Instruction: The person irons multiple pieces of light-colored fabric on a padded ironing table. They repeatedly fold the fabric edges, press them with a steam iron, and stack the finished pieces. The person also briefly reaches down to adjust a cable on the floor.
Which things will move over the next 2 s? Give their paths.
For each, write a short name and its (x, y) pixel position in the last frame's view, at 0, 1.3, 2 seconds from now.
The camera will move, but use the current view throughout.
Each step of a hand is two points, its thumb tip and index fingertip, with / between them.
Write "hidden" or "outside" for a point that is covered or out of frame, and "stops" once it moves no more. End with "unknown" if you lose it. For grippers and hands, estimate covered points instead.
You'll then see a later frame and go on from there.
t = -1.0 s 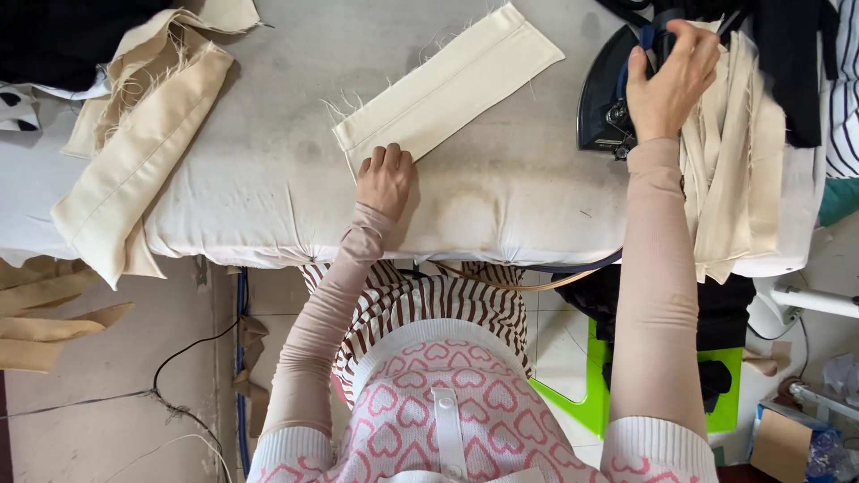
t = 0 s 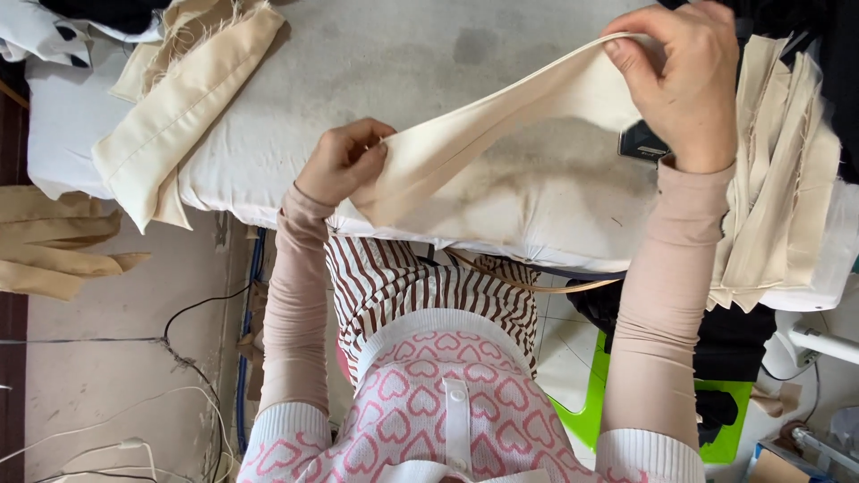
cream fabric collar piece: (503, 118) (466, 127) (467, 139)
left hand: (380, 144)/(395, 140) (419, 148)/(416, 149) (395, 127)/(394, 108)
right hand: (607, 39)/(607, 39) (536, 122)/(536, 134) (524, 128)/(528, 101)

